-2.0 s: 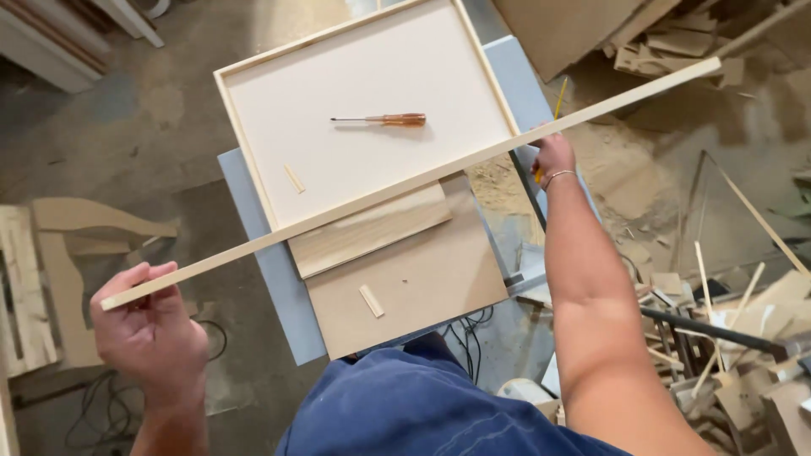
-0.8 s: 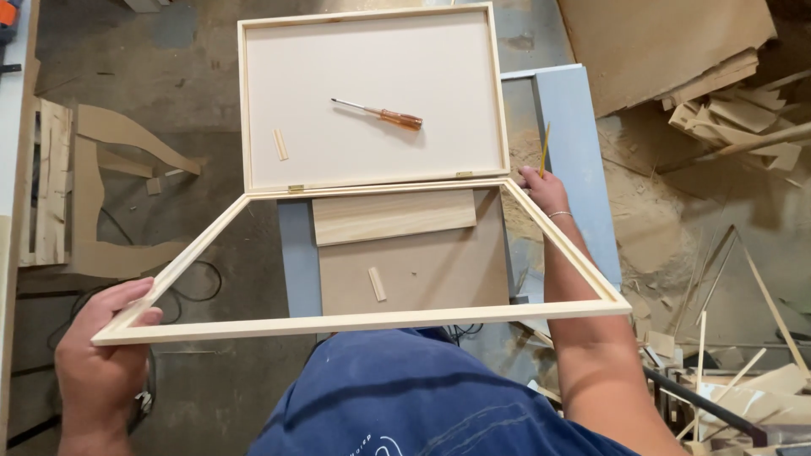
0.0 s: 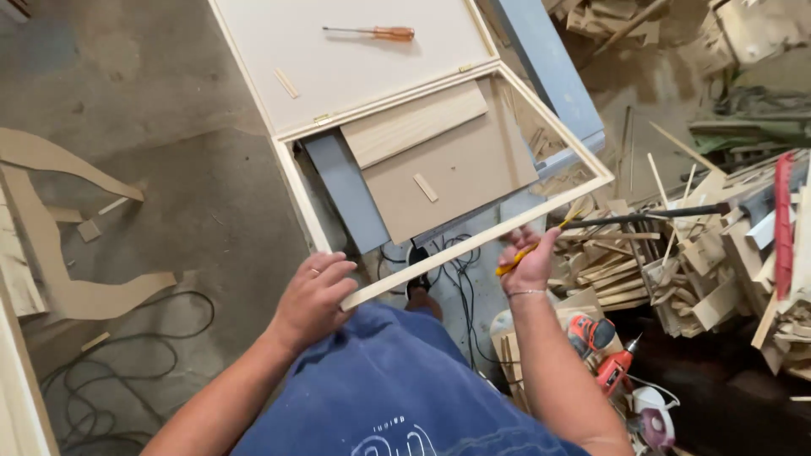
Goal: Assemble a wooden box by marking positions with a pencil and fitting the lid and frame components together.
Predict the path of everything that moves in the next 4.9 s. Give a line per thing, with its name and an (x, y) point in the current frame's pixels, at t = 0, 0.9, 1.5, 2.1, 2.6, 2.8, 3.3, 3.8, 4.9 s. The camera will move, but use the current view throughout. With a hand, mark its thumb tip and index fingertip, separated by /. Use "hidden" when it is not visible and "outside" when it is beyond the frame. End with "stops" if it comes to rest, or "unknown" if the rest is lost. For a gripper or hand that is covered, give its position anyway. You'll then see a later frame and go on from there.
hinged wooden lid frame: (433, 177) (416, 179) stops
yellow screwdriver: (532, 246) (477, 309) (557, 254) (563, 200) (576, 149) (561, 158) (549, 131) (548, 121) (549, 116)
tiny metal screw: (452, 168) (452, 168) hidden hidden hidden (471, 162) (480, 129) (490, 120) (496, 98)
left hand: (360, 298)/(353, 288) (444, 219)/(435, 206) (446, 175)/(447, 175) (454, 183)/(452, 184) (457, 174)/(455, 175) (463, 164)/(460, 161) (470, 138)/(468, 131) (472, 141)/(470, 134) (467, 110)/(459, 104)
right hand: (559, 230)/(520, 226) (489, 337)/(480, 329) (564, 269)/(554, 265) (573, 212)/(563, 210) (592, 160)/(577, 150) (576, 166)/(572, 160) (573, 134)/(570, 126) (570, 124)/(565, 116) (572, 119)/(569, 110)

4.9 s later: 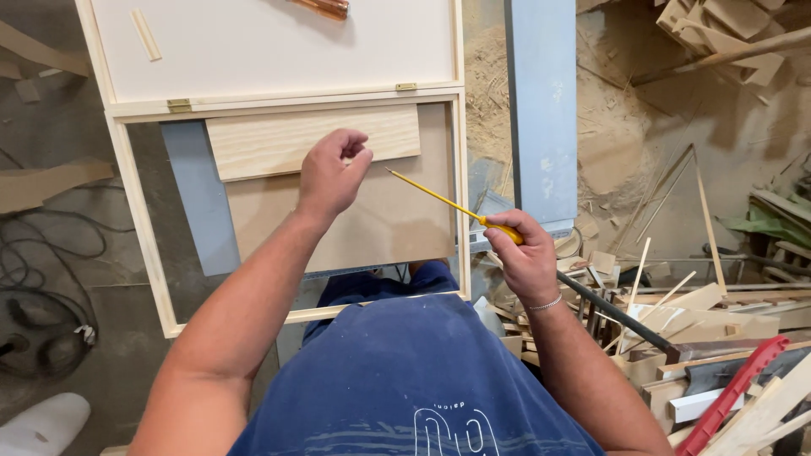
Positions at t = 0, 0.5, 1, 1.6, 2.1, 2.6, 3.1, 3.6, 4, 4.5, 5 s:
yellow screwdriver: (464, 210) (496, 199) (505, 190) (497, 179) (494, 162) (493, 149) (495, 140) (493, 127) (486, 103) (476, 75) (468, 74)
tiny metal screw: (389, 170) (430, 149) (442, 140) (428, 131) (423, 114) (424, 101) (426, 92) (418, 83) (404, 83) (395, 82) hidden
left hand: (371, 155)/(367, 141) (407, 98)/(405, 97) (403, 112)/(399, 85) (402, 108)/(395, 91) (407, 114)/(398, 91) (406, 111)/(394, 93) (422, 98)/(405, 90) (424, 102)/(407, 98) stops
right hand: (490, 227)/(490, 215) (521, 220)/(522, 212) (531, 210)/(530, 204) (522, 197)/(520, 190) (518, 181)/(517, 171) (516, 167)/(518, 160) (521, 156)/(525, 147) (519, 141)/(521, 131) (511, 107)/(508, 105) (497, 70)/(503, 70) (482, 65)/(487, 69)

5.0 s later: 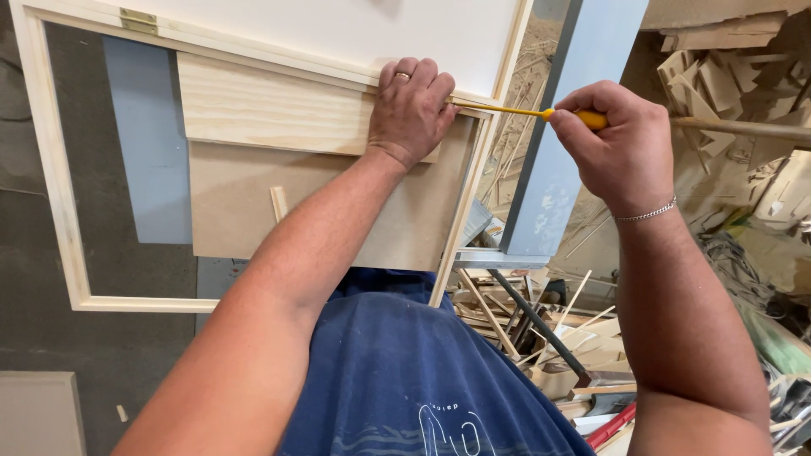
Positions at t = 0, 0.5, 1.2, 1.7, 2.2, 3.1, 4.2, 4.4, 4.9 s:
yellow screwdriver: (535, 113) (531, 110) (529, 108) (529, 109) (532, 106) (528, 105) (493, 123) (489, 130) (493, 122)
right hand: (555, 110)/(559, 116) (552, 106)/(558, 112) (548, 103)/(554, 110) (548, 103)/(553, 112) (553, 102)/(556, 108) (549, 101)/(553, 107) (499, 128)/(523, 127) (509, 152)/(520, 138) (501, 129)/(523, 114)

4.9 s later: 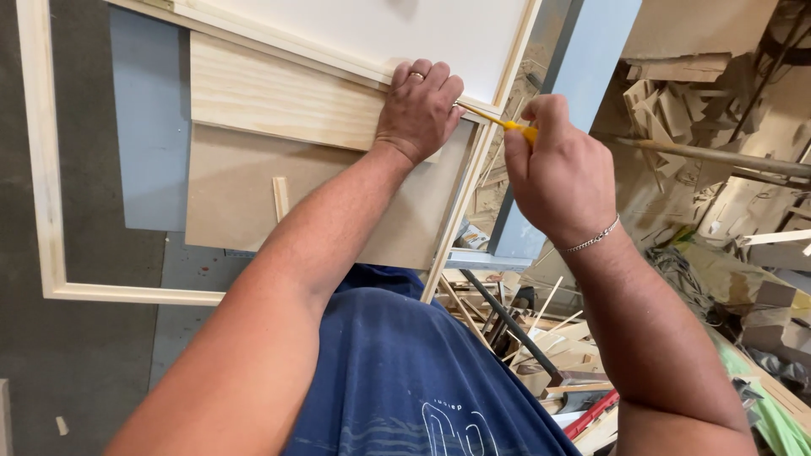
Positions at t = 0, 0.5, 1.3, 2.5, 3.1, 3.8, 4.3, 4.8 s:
yellow screwdriver: (504, 124) (532, 106) (530, 116) (521, 127) (521, 108) (498, 121) (499, 125) (514, 126)
right hand: (512, 131)/(533, 118) (565, 90)/(572, 101) (547, 111)/(583, 125) (537, 136)/(553, 144) (539, 117)/(533, 119) (531, 136)/(533, 142) (507, 143)/(501, 132) (523, 134)/(523, 138)

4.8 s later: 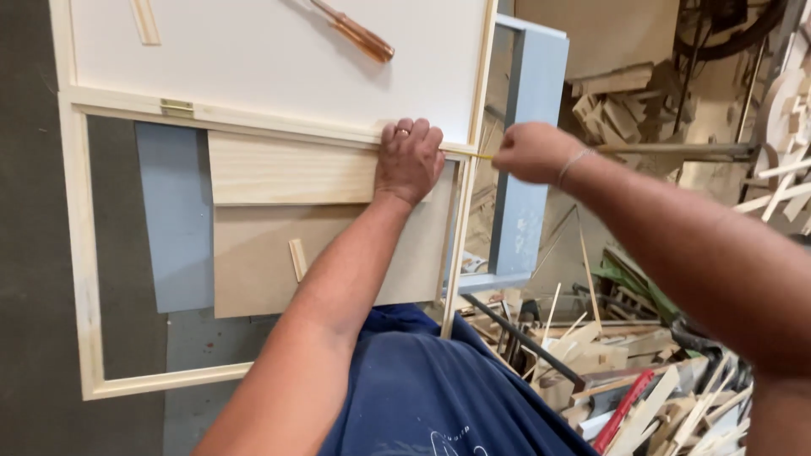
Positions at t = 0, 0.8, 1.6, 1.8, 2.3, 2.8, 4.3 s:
yellow screwdriver: (485, 157) (470, 158) (470, 160) (476, 161) (469, 156) stops
right hand: (494, 163)/(495, 166) (500, 172)/(495, 172) (496, 177)/(492, 177) (482, 173)/(479, 172) (480, 159)/(469, 161) (487, 176)/(493, 182) (499, 166)/(492, 167)

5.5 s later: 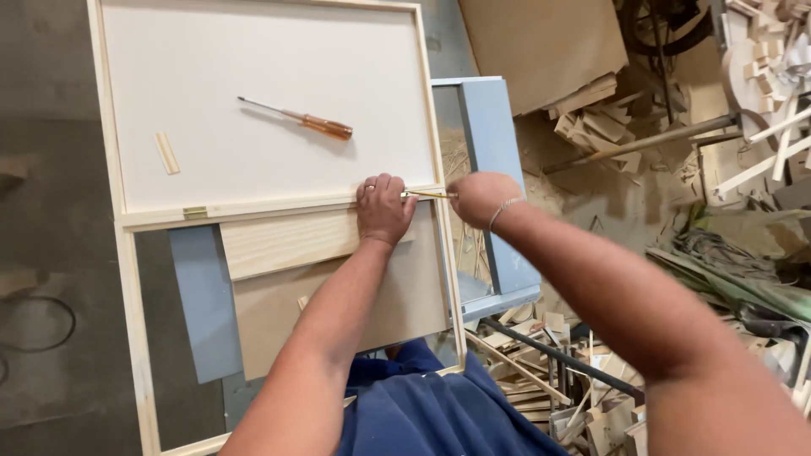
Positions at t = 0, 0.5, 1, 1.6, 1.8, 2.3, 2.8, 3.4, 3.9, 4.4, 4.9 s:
hinged wooden lid frame: (297, 304) (297, 304) (308, 302) (302, 282) (311, 292) (272, 188) (252, 52) (271, 107) (270, 110) (276, 99) (276, 99)
yellow screwdriver: (446, 195) (508, 336) (482, 334) (495, 371) (501, 389) (488, 389) (441, 343) (432, 339) (414, 353) (395, 326) (362, 291)
left hand: (414, 197)/(400, 194) (184, 294)/(153, 294) (131, 397)/(150, 409) (105, 444)/(87, 425) outside outside (54, 132)/(38, 126) (115, 120)/(102, 126) (98, 110)/(104, 108) (156, 126)/(128, 110) (343, 215)/(340, 186)
right hand: (450, 198)/(447, 196) (497, 350)/(485, 367) (477, 351)/(468, 347) (495, 385)/(479, 384) (497, 400)/(484, 401) (480, 403)/(472, 406) (436, 357)/(433, 369) (431, 358)/(425, 364) (414, 368)/(422, 386) (410, 347)/(406, 338) (391, 299)/(382, 293)

